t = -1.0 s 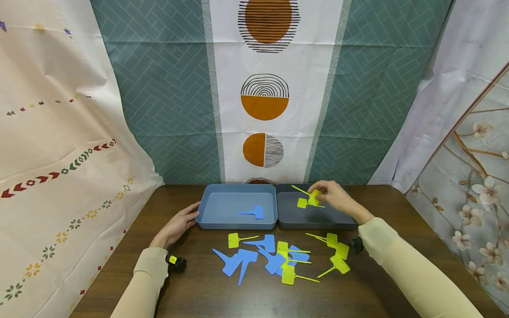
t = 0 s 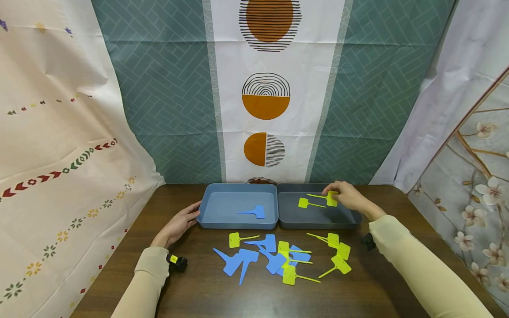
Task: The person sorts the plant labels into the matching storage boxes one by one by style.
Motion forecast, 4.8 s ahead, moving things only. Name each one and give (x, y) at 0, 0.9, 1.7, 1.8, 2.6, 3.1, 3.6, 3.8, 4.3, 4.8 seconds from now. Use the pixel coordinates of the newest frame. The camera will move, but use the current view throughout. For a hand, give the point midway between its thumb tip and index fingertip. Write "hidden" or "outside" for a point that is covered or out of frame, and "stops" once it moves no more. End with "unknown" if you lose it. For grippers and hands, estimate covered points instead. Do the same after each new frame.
yellow-green plant label: (329, 198) (332, 213) stops
yellow-green plant label: (341, 250) (341, 250) (341, 250) (341, 250) (341, 250) (340, 250) (341, 249) (340, 248) (340, 246) (338, 239)
right hand: (326, 195) (327, 194) (335, 217) (337, 221) (338, 242) (338, 250) (337, 252) (336, 252) (337, 250) (332, 241)

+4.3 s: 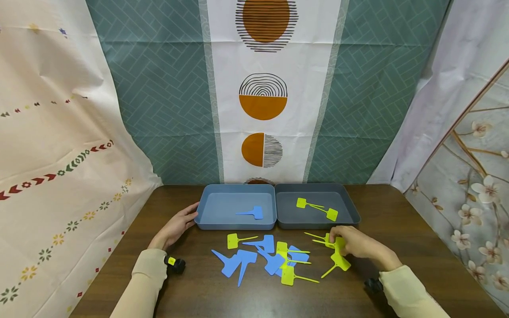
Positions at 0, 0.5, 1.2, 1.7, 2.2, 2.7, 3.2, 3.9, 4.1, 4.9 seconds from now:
yellow-green plant label: (338, 246) (336, 239) (339, 225) (340, 211) (331, 197) (325, 192) (313, 191) (308, 213) stops
right hand: (335, 250) (330, 241) (334, 226) (335, 212) (327, 195) (319, 187) (308, 186) (311, 185) (312, 184) (320, 192)

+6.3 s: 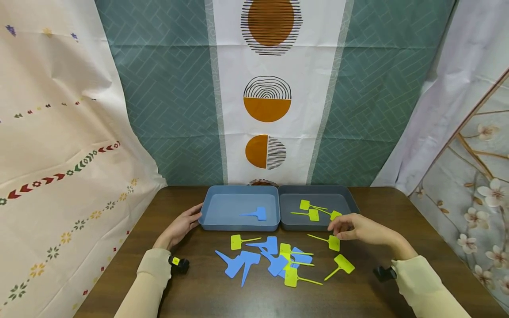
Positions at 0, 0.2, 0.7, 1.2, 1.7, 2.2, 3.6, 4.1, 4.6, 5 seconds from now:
yellow-green plant label: (342, 265) (342, 265) (342, 265) (341, 264) (344, 263) (341, 259) (330, 239) (330, 228) (330, 217) (331, 197)
right hand: (332, 236) (332, 241) (337, 262) (340, 267) (341, 264) (336, 258) (326, 236) (326, 224) (326, 214) (329, 194)

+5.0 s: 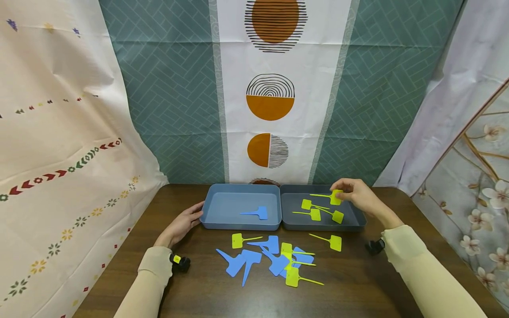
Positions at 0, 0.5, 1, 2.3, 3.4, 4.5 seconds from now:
yellow-green plant label: (334, 197) (335, 191) (335, 190) (328, 206) stops
right hand: (332, 194) (330, 185) (330, 184) (327, 184) (310, 203) (296, 221)

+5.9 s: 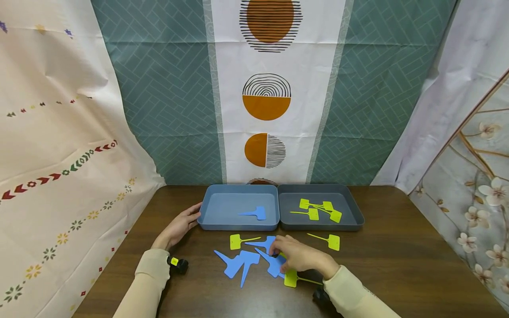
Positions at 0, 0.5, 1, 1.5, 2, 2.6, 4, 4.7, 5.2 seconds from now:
blue plant label: (273, 262) (272, 263) (270, 263) (275, 254) (279, 248) (281, 244) (272, 197) (264, 193) (258, 192)
right hand: (273, 266) (272, 262) (274, 262) (269, 251) (272, 244) (276, 239) (269, 192) (262, 187) (257, 187)

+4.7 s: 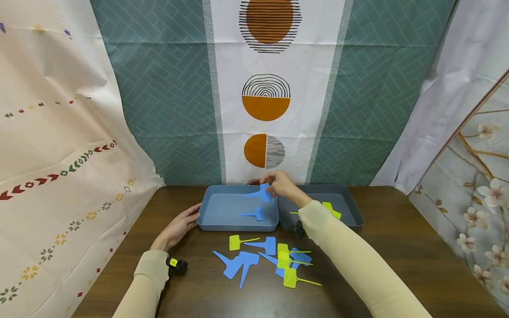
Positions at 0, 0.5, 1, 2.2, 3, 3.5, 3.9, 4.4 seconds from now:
blue plant label: (263, 193) (258, 193) (253, 211) stops
right hand: (261, 188) (256, 187) (256, 188) (266, 199) (286, 219) (288, 228) (286, 238) (281, 252)

